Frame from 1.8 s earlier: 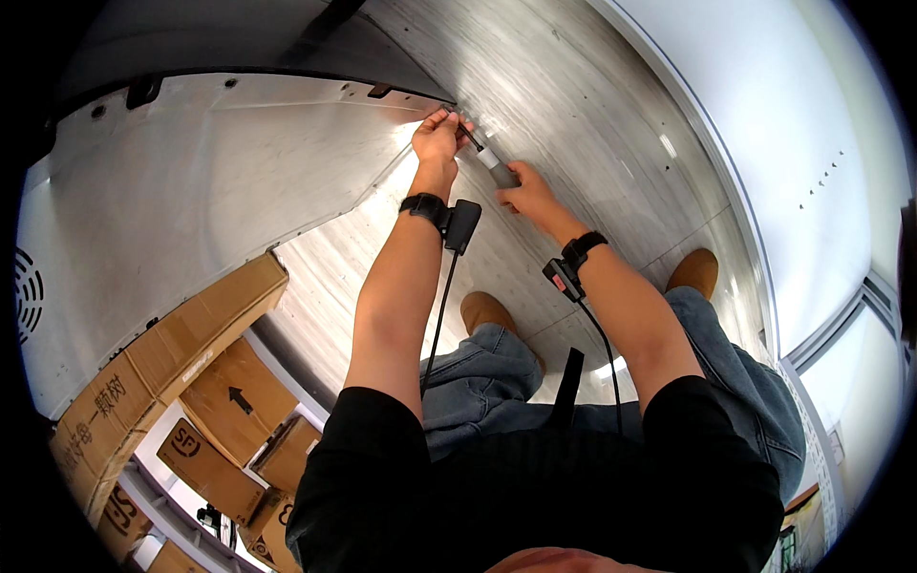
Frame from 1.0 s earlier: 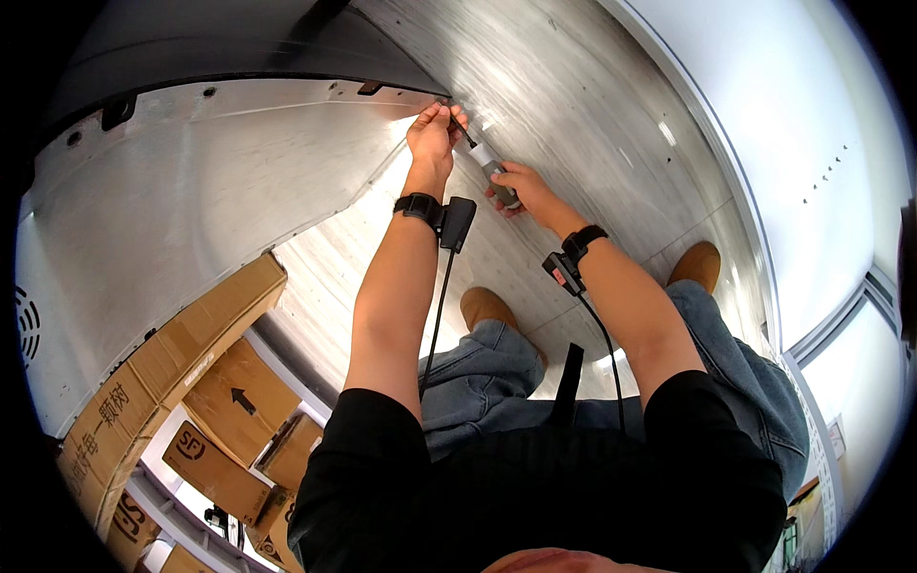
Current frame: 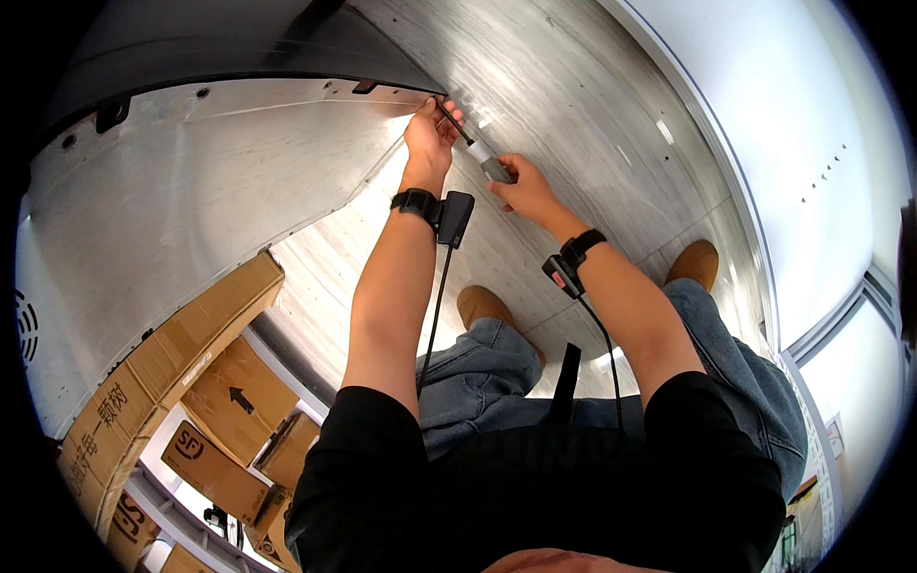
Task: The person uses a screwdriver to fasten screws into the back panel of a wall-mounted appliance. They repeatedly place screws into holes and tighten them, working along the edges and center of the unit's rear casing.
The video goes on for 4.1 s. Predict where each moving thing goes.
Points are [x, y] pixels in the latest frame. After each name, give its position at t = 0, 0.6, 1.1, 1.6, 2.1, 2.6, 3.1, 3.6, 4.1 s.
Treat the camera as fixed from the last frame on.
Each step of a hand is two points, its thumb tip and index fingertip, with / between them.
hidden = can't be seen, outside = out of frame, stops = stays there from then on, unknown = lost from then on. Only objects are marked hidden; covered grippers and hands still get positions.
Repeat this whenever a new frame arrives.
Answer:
right hand: [489, 183]/[494, 164] [482, 181]/[492, 164] [483, 180]/[489, 163] [486, 173]/[490, 167] [490, 170]/[497, 162] [499, 165]/[492, 166] [491, 171]/[489, 166] stops

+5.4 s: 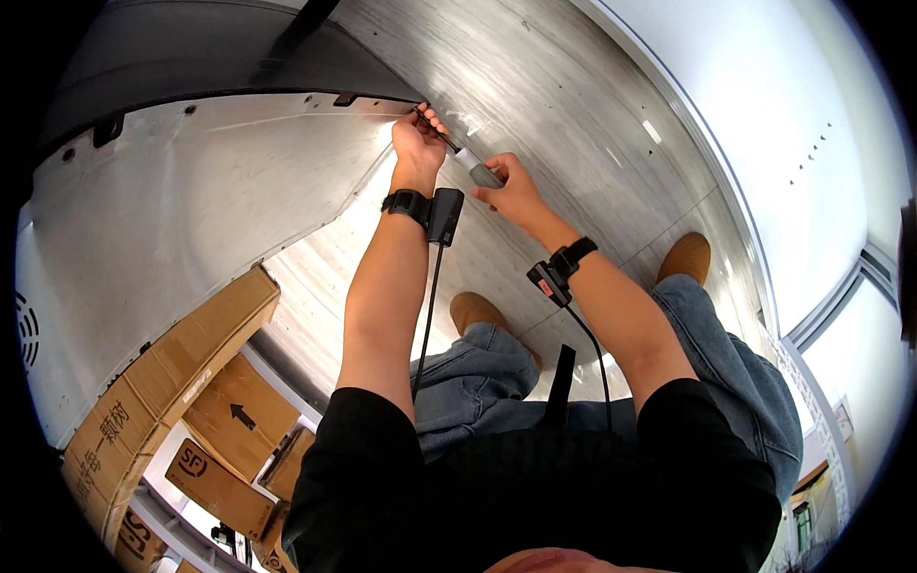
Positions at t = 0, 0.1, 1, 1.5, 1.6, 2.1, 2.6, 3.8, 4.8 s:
gray-handled screwdriver: [471, 162] [470, 164] [700, 184] [737, 245] [736, 243] [694, 211] [426, 396] [128, 440] [145, 456]
small metal screw: hidden hidden hidden [745, 148] [745, 148] [753, 282] [694, 487] stops
left hand: [415, 113]/[424, 105] [415, 115]/[425, 105] [695, 69]/[695, 71] [772, 177]/[774, 173] [770, 176]/[772, 173] [698, 114]/[722, 108] [349, 323]/[365, 329] [71, 312]/[65, 293] [78, 316]/[77, 298]
right hand: [473, 188]/[485, 168] [474, 189]/[486, 172] [712, 197]/[689, 197] [745, 260]/[724, 244] [743, 257]/[721, 240] [708, 224]/[673, 215] [462, 414]/[441, 396] [153, 484]/[156, 447] [172, 496]/[169, 462]

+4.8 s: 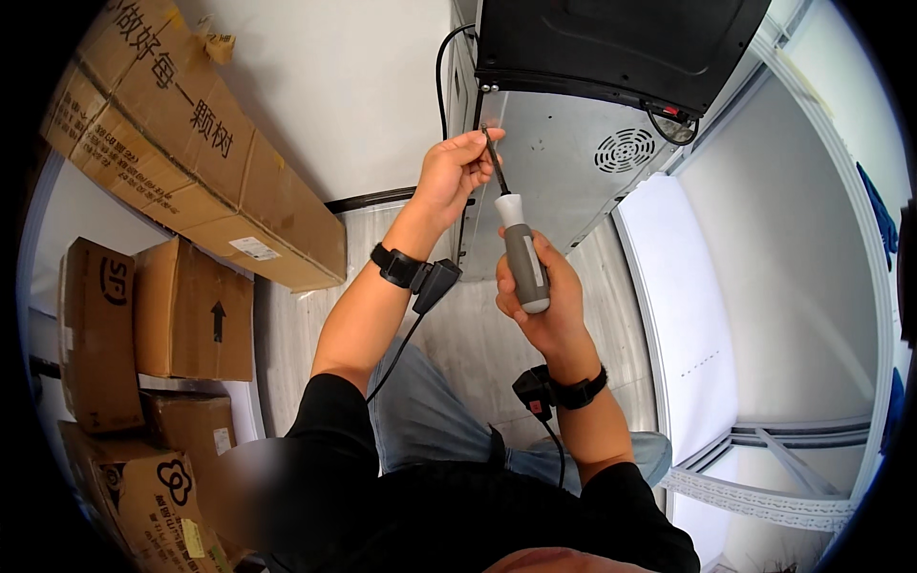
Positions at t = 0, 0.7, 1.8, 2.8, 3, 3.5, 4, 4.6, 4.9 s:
gray-handled screwdriver: [512, 213] [524, 219] [504, 233] [501, 237] [504, 239] [503, 238] [509, 256] [691, 310] [693, 327]
small metal screw: [484, 127] [484, 127] [499, 135] [498, 131] [498, 134] [493, 129] [579, 185] [652, 245] [676, 279]
left hand: [481, 135]/[502, 135] [492, 143]/[513, 138] [501, 145]/[511, 145] [514, 159]/[510, 155] [505, 156]/[506, 150] [502, 131]/[507, 151] [498, 149]/[510, 156] [653, 241]/[657, 242] [678, 274]/[676, 276]
right hand: [542, 234]/[506, 237] [555, 242]/[519, 242] [514, 267]/[494, 250] [486, 277]/[487, 258] [506, 272]/[489, 254] [490, 283]/[494, 253] [523, 290]/[511, 268] [711, 320]/[695, 319] [702, 339]/[693, 337]

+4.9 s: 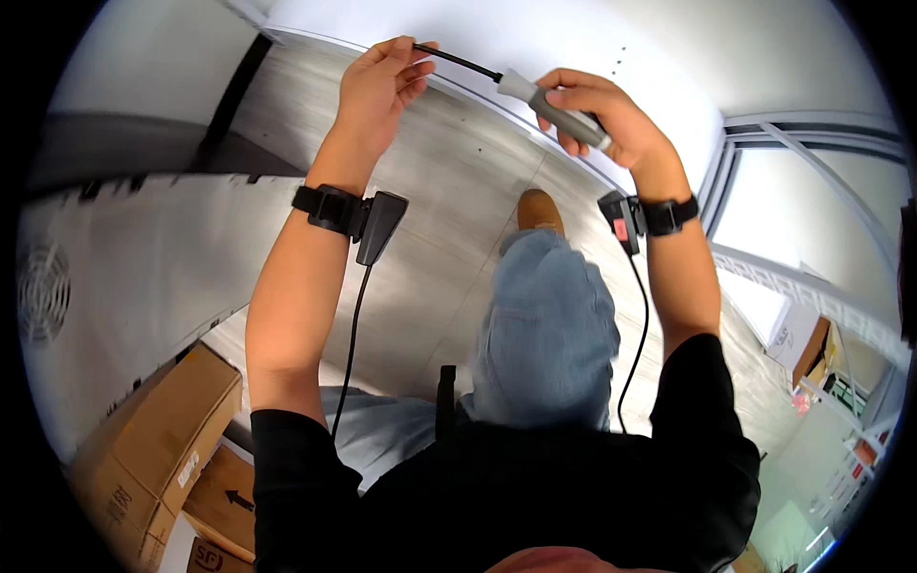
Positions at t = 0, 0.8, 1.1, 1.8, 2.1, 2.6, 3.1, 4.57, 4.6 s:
gray-handled screwdriver: [517, 86] [614, 78] [607, 76] [313, 278] [201, 499] [201, 539] [190, 565] [199, 536] [201, 540]
small metal screw: [413, 46] [557, 29] [553, 32] hidden hidden hidden hidden hidden hidden
left hand: [405, 38]/[414, 40] [553, 30]/[552, 28] [550, 33]/[551, 25] [207, 301]/[224, 265] [145, 451]/[139, 425] [128, 496]/[108, 458] [114, 502]/[97, 471] [119, 488]/[104, 451] [119, 487]/[104, 451]
right hand: [552, 91]/[536, 97] [626, 87]/[614, 89] [621, 85]/[609, 86] [355, 296]/[341, 265] [231, 523]/[222, 489] [228, 564]/[217, 531] outside/[212, 563] [233, 563]/[213, 520] [235, 566]/[214, 525]

